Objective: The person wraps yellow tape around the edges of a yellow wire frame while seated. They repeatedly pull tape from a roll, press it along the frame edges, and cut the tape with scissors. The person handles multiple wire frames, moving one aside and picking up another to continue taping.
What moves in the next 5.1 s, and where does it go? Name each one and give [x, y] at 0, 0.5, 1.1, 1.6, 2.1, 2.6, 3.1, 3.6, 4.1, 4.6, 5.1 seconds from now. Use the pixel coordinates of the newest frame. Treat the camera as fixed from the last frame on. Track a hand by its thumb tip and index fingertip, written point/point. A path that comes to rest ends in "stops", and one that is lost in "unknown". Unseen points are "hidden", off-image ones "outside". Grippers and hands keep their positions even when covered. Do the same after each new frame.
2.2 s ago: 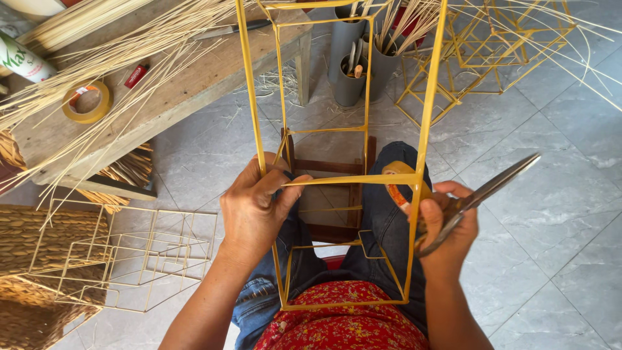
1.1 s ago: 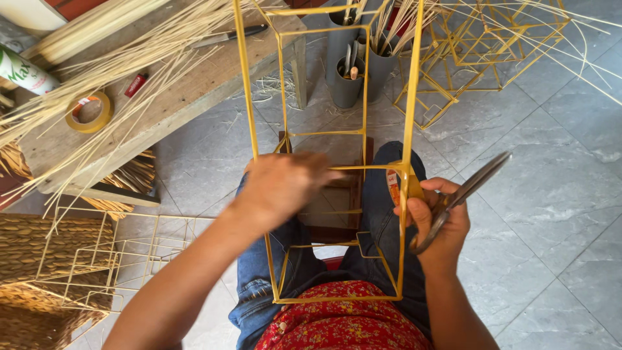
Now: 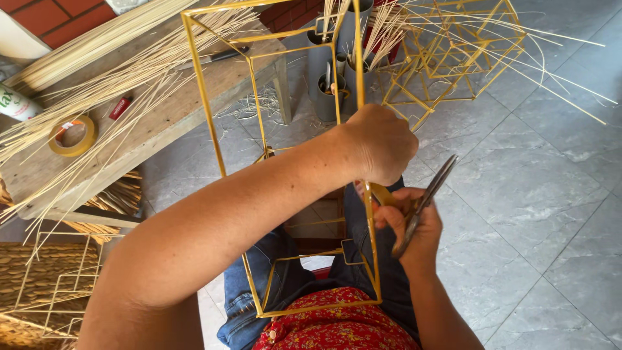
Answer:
yellow tape roll: [377, 194] [409, 183] [404, 178] [403, 174] [403, 170] [444, 106] [295, 134] [305, 193] [310, 199] [313, 200] [316, 201]
large metal scissors: [424, 202] [476, 188] [385, 243] [380, 225] [380, 212] [401, 196] [379, 129] [375, 150] [371, 160] stops
yellow taped wire frame: [290, 165] [285, 166] [281, 166] [284, 164] [286, 164] [289, 160] [308, 142] [292, 159] stops
left hand: [388, 164]/[389, 159] [380, 191]/[389, 177] [369, 179]/[381, 166] [373, 177]/[383, 165] [375, 175]/[385, 163] [418, 131]/[419, 120] [309, 174]/[297, 174] [311, 226]/[303, 220] [313, 231]/[306, 225] [315, 232]/[310, 222] [316, 233]/[311, 224]
right hand: [387, 208]/[401, 194] [422, 198]/[459, 176] [372, 274]/[367, 227] [369, 242]/[362, 202] [370, 228]/[361, 191] [381, 210]/[381, 199] [361, 143]/[379, 114] [359, 159]/[365, 132] [357, 170]/[364, 144] [355, 170]/[360, 147] [354, 171]/[359, 149]

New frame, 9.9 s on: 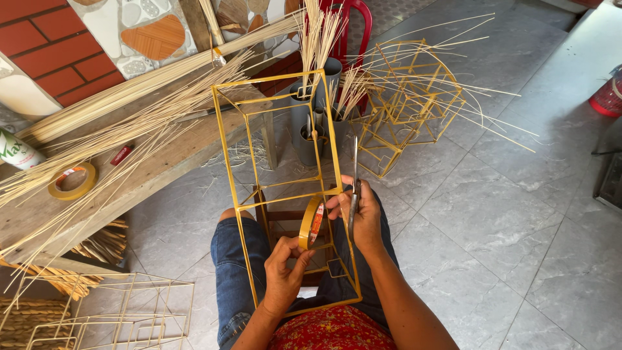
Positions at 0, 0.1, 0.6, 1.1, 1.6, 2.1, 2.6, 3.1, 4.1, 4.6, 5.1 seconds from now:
yellow tape roll: [311, 223] [312, 223] [312, 223] [311, 220] [308, 217] [307, 216] [321, 230] [293, 215] [240, 223] [265, 213] [255, 211]
large metal scissors: [355, 189] [355, 189] [355, 189] [355, 186] [357, 182] [379, 187] [358, 197] [359, 262] [481, 224] [531, 262] [505, 245]
yellow taped wire frame: [287, 191] [287, 191] [287, 190] [285, 189] [283, 186] [283, 186] [283, 186] [283, 186] [378, 159] [454, 176] [465, 190]
left hand: [313, 251]/[310, 239] [313, 251]/[310, 239] [314, 252]/[311, 240] [313, 250]/[308, 239] [309, 246]/[302, 234] [310, 251]/[304, 240] [316, 265]/[312, 247] [300, 251]/[295, 239] [262, 259]/[251, 247] [280, 247]/[272, 235] [270, 242]/[261, 231]
right hand: [341, 193]/[341, 178] [341, 193]/[341, 178] [341, 193]/[341, 179] [339, 192]/[339, 177] [338, 190]/[339, 175] [350, 191]/[361, 172] [331, 204]/[341, 179] [342, 269]/[342, 249] [434, 244]/[441, 228] [518, 246]/[534, 239] [498, 228]/[500, 223]

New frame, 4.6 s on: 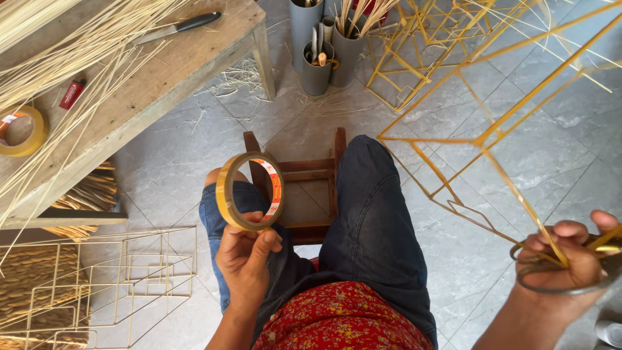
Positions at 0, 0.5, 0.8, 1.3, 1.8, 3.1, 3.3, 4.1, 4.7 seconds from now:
yellow tape roll: [250, 192] [239, 187] [188, 198] [168, 193] [154, 201] [255, 186] [253, 185] [63, 256] [177, 233]
large metal scissors: [583, 258] [547, 224] [530, 232] [545, 229] [560, 225] [445, 163] [457, 172] [373, 135] [359, 135]
yellow taped wire frame: [505, 146] [513, 158] [482, 155] [482, 139] [482, 125] [456, 117] [426, 115] stops
bare wire box frame: [141, 284] [141, 284] [141, 284] [141, 284] [141, 284] [141, 284] [141, 284] [141, 284] [110, 314]
left hand: [270, 234]/[260, 218] [258, 226]/[247, 213] [220, 227]/[208, 221] [201, 223]/[191, 221] [187, 224]/[175, 219] [269, 212]/[261, 205] [267, 211]/[258, 203] [103, 258]/[90, 260] [173, 257]/[168, 248]
right hand: [570, 237]/[595, 230] [542, 204]/[546, 197] [557, 200]/[542, 189] unknown

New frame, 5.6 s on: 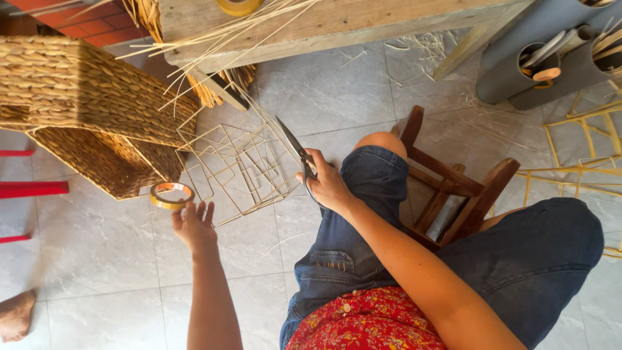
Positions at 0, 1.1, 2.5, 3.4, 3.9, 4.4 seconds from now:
yellow tape roll: [171, 195] [184, 178] [300, 81] [350, 136] [347, 123] [354, 123]
large metal scissors: [304, 158] [374, 140] [591, 301] [613, 311] outside outside
bare wire box frame: [243, 151] [301, 112] [499, 173] [515, 209] [518, 201] [521, 199]
bare wire box frame: [228, 180] [242, 180] [253, 188] stops
left hand: [190, 204]/[181, 202] [205, 184]/[196, 184] [336, 110]/[320, 99] [377, 155]/[364, 145] [369, 143]/[361, 131] [372, 146]/[366, 132]
right hand: [299, 175]/[306, 153] [351, 141]/[360, 129] [556, 287]/[566, 278] [578, 300]/[595, 291] [594, 298]/[613, 292] [594, 293]/[615, 289]

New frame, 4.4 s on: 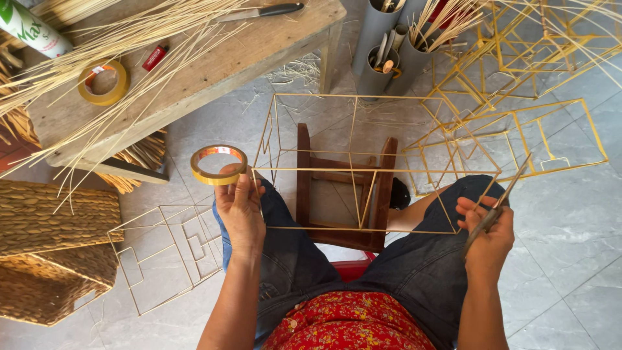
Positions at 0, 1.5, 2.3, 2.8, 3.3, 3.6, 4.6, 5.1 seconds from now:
yellow tape roll: [219, 164] [276, 202] [326, 231] [318, 195] [312, 181] [309, 182] [519, 180] [501, 179]
large metal scissors: [499, 205] [411, 190] [362, 193] [358, 188] [347, 173] [342, 175] [555, 168] [551, 165]
left hand: [242, 176]/[235, 166] [274, 247]/[274, 230] [301, 264]/[307, 244] [241, 180]/[241, 159] [251, 166]/[248, 160] [262, 172]/[269, 163] [248, 179]/[256, 177] [270, 177]/[271, 166]
right hand: [471, 210]/[483, 200] [381, 200]/[390, 164] [343, 227]/[334, 195] [331, 208]/[332, 178] [320, 191]/[322, 163] [317, 191]/[318, 164] [516, 181]/[540, 159] [512, 178]/[532, 161]

